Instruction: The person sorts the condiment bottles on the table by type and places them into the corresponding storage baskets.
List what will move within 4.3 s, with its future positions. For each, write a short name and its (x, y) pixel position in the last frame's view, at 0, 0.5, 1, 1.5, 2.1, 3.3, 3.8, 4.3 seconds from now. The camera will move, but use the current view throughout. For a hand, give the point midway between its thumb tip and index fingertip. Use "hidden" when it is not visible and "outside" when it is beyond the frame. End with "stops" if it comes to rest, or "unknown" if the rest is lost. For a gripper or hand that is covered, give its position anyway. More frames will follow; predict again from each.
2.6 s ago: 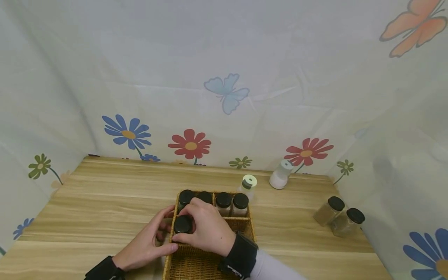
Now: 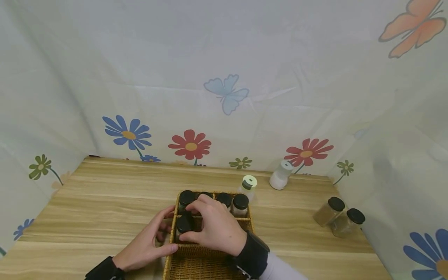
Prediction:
right hand: (188, 222) (216, 212) (266, 196) (308, 187) (330, 189) (332, 197) stops

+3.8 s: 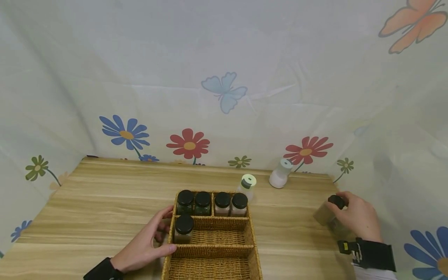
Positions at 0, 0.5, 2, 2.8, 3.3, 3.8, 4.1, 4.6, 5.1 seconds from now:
black-lidded jar of brown powder: (328, 210) (328, 210) (327, 211) (321, 206) (310, 203) (297, 205) (288, 204) (259, 208) (230, 221)
right hand: (331, 197) (331, 198) (330, 199) (323, 194) (313, 191) (301, 193) (291, 192) (262, 196) (229, 212)

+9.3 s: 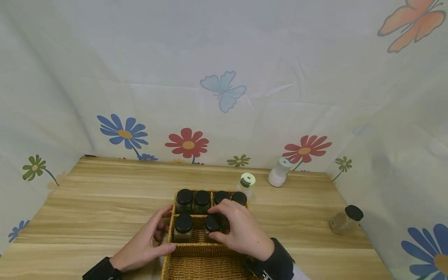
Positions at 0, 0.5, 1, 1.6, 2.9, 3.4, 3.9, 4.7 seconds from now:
right hand: (212, 221) (212, 221) (213, 221) (213, 221) (268, 207) (305, 199) (333, 197) (342, 202)

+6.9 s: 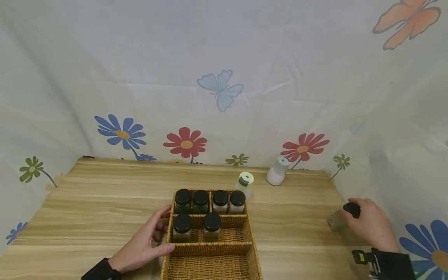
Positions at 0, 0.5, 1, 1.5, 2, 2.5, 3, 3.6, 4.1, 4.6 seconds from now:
black-lidded jar of tan spice: (343, 217) (340, 216) (324, 209) (301, 207) (275, 207) (255, 217) (245, 221) (244, 222) stops
right hand: (346, 204) (341, 203) (323, 196) (301, 193) (276, 193) (257, 204) (246, 207) (246, 208) (243, 211) (241, 213)

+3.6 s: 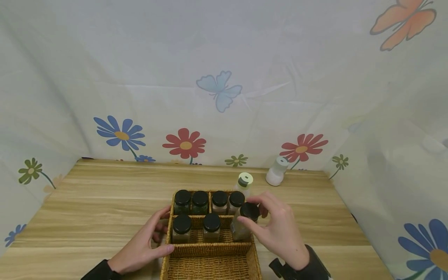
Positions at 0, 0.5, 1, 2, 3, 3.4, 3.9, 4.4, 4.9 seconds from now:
right hand: (245, 209) (242, 211) (240, 213) (238, 219) stops

